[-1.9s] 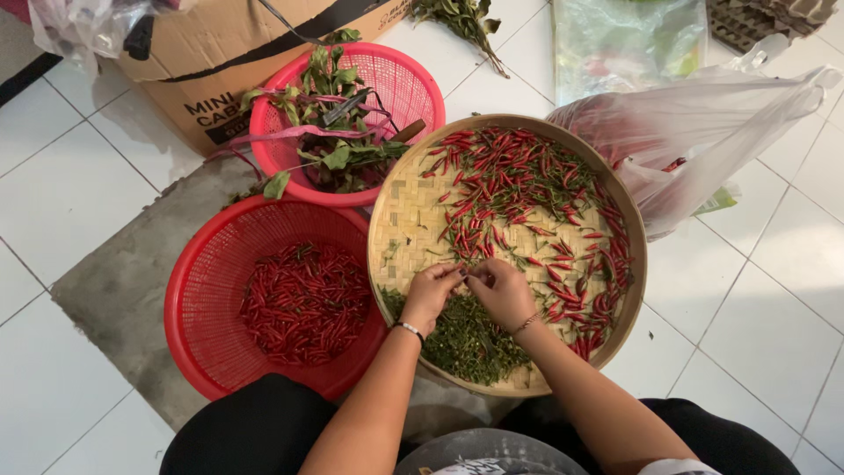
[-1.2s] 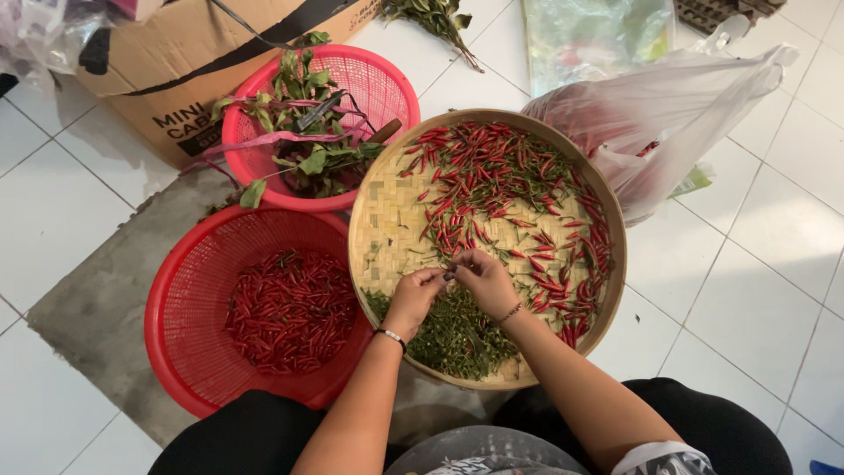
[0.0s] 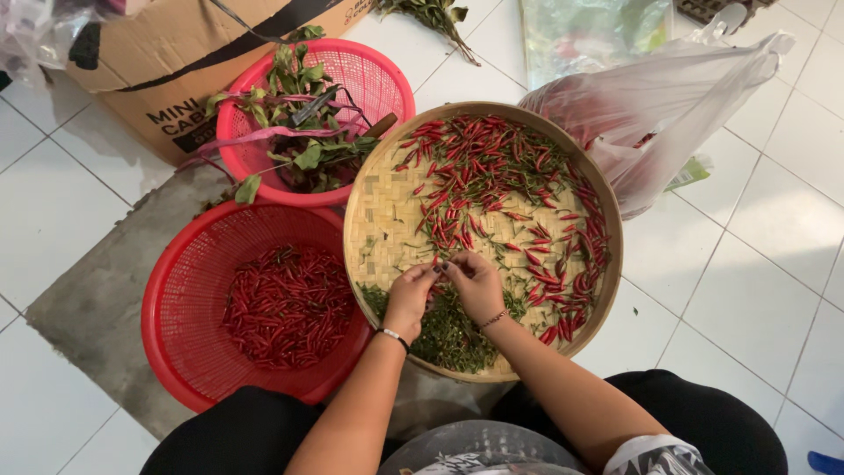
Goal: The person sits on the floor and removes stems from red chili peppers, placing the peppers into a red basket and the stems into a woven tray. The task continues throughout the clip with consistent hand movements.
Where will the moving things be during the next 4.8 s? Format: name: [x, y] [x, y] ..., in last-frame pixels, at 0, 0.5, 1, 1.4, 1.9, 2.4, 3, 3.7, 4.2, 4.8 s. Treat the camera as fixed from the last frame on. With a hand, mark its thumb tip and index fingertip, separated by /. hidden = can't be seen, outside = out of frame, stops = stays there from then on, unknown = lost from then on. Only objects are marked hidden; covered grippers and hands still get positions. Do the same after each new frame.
red chili pepper: [439, 267] [360, 253] hidden hidden hidden hidden hidden hidden hidden hidden
red chili pepper: hidden hidden [473, 246] [442, 267] [417, 272] [430, 272] hidden hidden hidden hidden
left hand: [436, 267]/[444, 270] [357, 255]/[362, 251] [404, 264]/[395, 249] [439, 268]/[442, 261] [424, 269]/[426, 269] [427, 265]/[427, 264] [320, 271]/[297, 260] [452, 287]/[448, 277] [440, 292]/[439, 285] [447, 290]/[444, 279]
right hand: [450, 267]/[449, 268] [480, 244]/[482, 243] [479, 248]/[478, 245] [454, 271]/[453, 265] [459, 286]/[463, 280] [441, 283]/[438, 280] [468, 239]/[472, 235] [460, 277]/[460, 277] [453, 284]/[455, 277] [475, 256]/[470, 264]

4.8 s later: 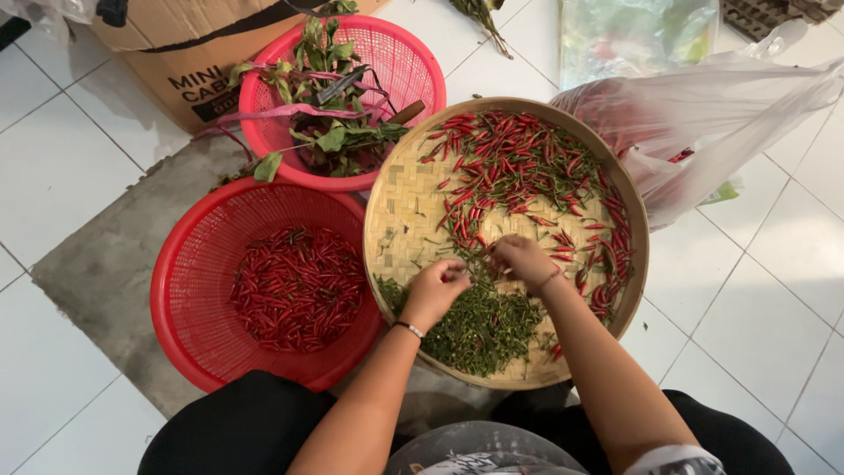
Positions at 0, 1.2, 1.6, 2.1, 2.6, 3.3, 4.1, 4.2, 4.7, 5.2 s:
small handful of red chili peppers: [456, 273] [449, 263] [421, 250] [432, 261] [455, 269] [457, 258] [447, 266] [453, 266] [464, 260] [455, 274]
left hand: [467, 280]/[464, 269] [445, 264]/[446, 260] [430, 247]/[433, 251] [436, 258]/[442, 260] [454, 268]/[451, 265] [451, 264]/[452, 257] [454, 264]/[456, 262] [463, 270]/[464, 269] [460, 264]/[465, 259] [460, 275]/[466, 279]
right hand: [496, 249]/[491, 257] [459, 271]/[461, 267] [477, 260]/[481, 259] [494, 245]/[491, 238] [463, 274]/[467, 270] [474, 259]/[474, 255] [494, 249]/[497, 247] [494, 258]/[487, 255] [472, 260]/[467, 250] [469, 270]/[467, 267]

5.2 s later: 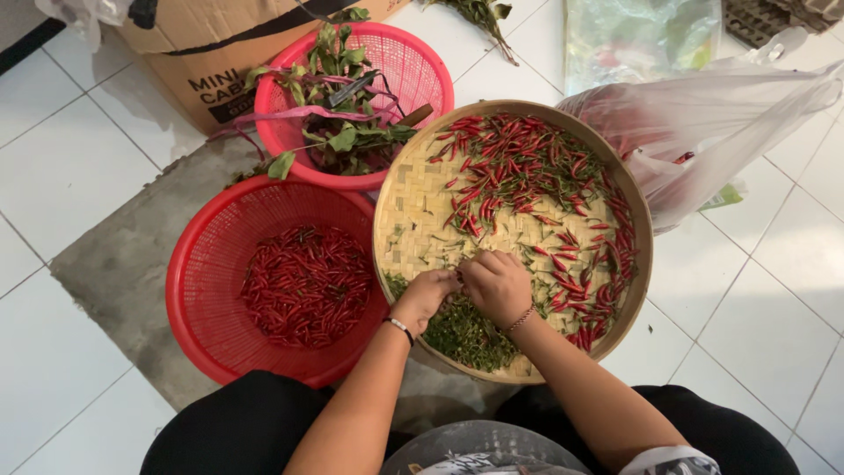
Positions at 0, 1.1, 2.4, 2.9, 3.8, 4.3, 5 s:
small handful of red chili peppers: hidden hidden [416, 268] [392, 257] [428, 259] [443, 271] [453, 271]
left hand: [462, 278]/[468, 282] [391, 243]/[350, 217] [415, 275]/[419, 274] [400, 258]/[403, 253] [435, 259]/[438, 256] [449, 273]/[451, 271] [452, 278]/[452, 275]
right hand: [471, 273]/[469, 270] [484, 270]/[473, 267] [431, 257]/[429, 262] [424, 252]/[427, 250] [472, 215]/[476, 213] [463, 259]/[462, 259] [456, 266]/[454, 270]

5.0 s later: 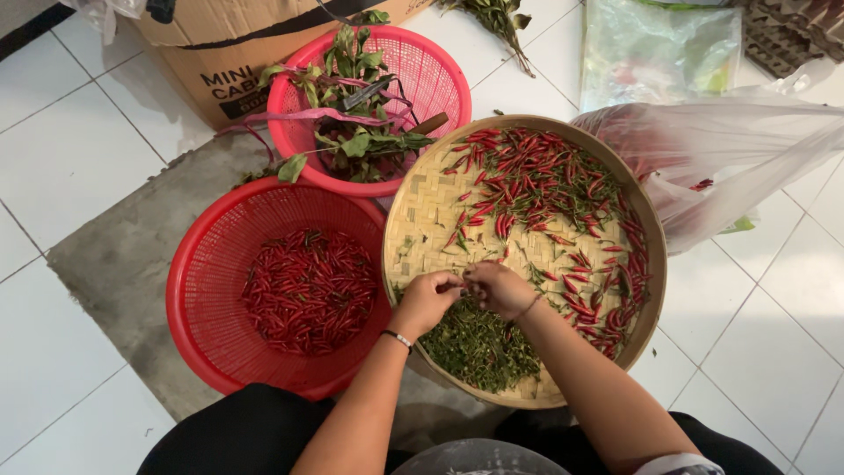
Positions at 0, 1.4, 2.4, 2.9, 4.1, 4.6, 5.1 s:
small handful of red chili peppers: [463, 282] [430, 269] [437, 278] [463, 280] [434, 277] [450, 281] [435, 273]
left hand: [462, 291]/[461, 287] [443, 271]/[444, 267] [442, 276]/[452, 271] [459, 282]/[467, 290] [451, 281]/[452, 271] [458, 282]/[461, 284] [447, 275]/[451, 267]
right hand: [465, 278]/[463, 282] [461, 240]/[464, 246] [471, 243]/[473, 243] [474, 271]/[468, 276] [480, 235]/[479, 229] [483, 265]/[473, 269] [473, 240]/[477, 241]

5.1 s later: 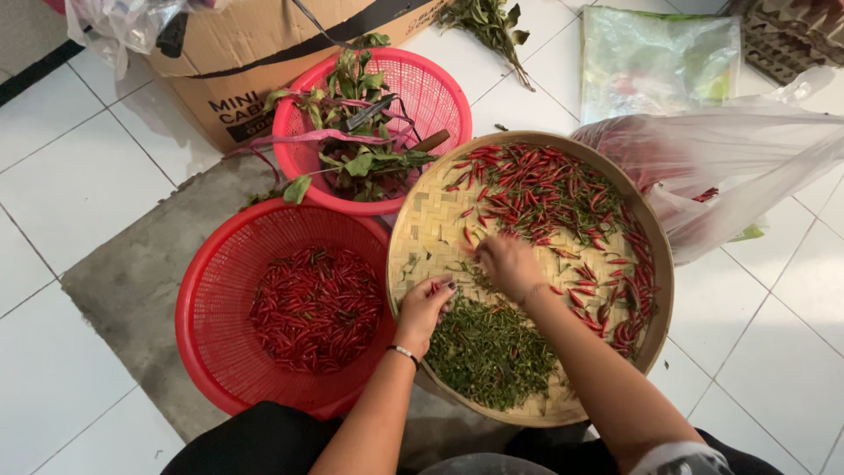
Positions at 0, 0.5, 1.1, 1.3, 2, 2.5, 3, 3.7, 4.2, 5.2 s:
small handful of red chili peppers: [439, 286] [436, 281] [453, 290] [443, 280] [415, 302] hidden hidden hidden hidden hidden
pile of green chili stems: [488, 352] [488, 352] [488, 352] [488, 352] [488, 352] [488, 352] [473, 325] [492, 323] [521, 348] [493, 338]
loose heap of red chili peppers: hidden hidden [599, 316] [599, 316] [599, 316] [600, 321] [593, 297] [610, 288] [598, 291] [551, 261]
left hand: [451, 287]/[455, 280] [439, 276]/[444, 285] [454, 286]/[461, 288] [448, 282]/[449, 285] [422, 304]/[418, 290] [385, 285]/[374, 266] [559, 359]/[563, 333] [544, 359]/[542, 348] [518, 314]/[515, 273] [555, 338]/[555, 337]
right hand: [476, 252]/[480, 253] [471, 258]/[478, 257] [462, 271]/[461, 273] [469, 264]/[472, 260] [452, 312]/[448, 310] [605, 308]/[597, 286] [598, 333]/[580, 331] [600, 304]/[613, 263] [594, 343]/[579, 349] [569, 285]/[566, 254]

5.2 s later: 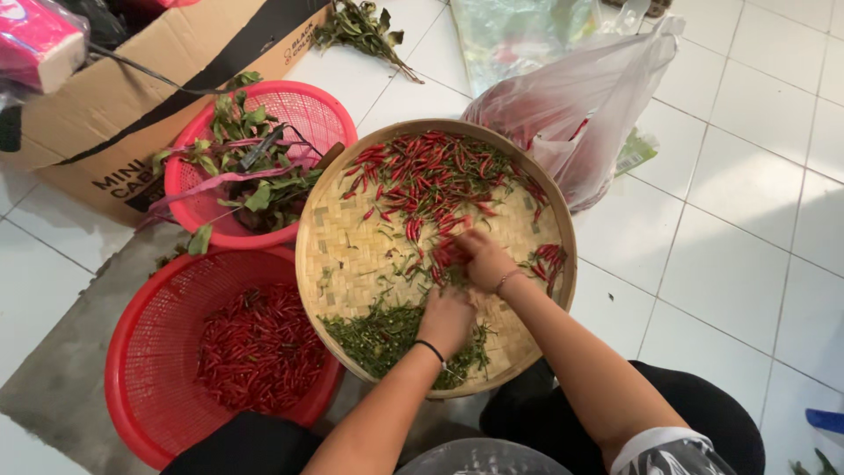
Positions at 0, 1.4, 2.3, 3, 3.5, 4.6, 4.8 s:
pile of green chili stems: [396, 340] [373, 341] stops
loose heap of red chili peppers: [448, 248] [425, 262] stops
small handful of red chili peppers: hidden [427, 307] [442, 287] [402, 301] [441, 295] [405, 293] [410, 295]
left hand: [468, 320]/[469, 319] [419, 306]/[419, 303] [432, 286]/[438, 279] [400, 279]/[405, 290] [436, 291]/[441, 292] [404, 279]/[410, 289] [407, 278]/[413, 288]
right hand: [472, 265]/[464, 236] [438, 311]/[450, 316] [450, 292]/[455, 288] [454, 326]/[457, 330] [455, 308]/[456, 304] [446, 320]/[444, 316] [448, 305]/[446, 298]

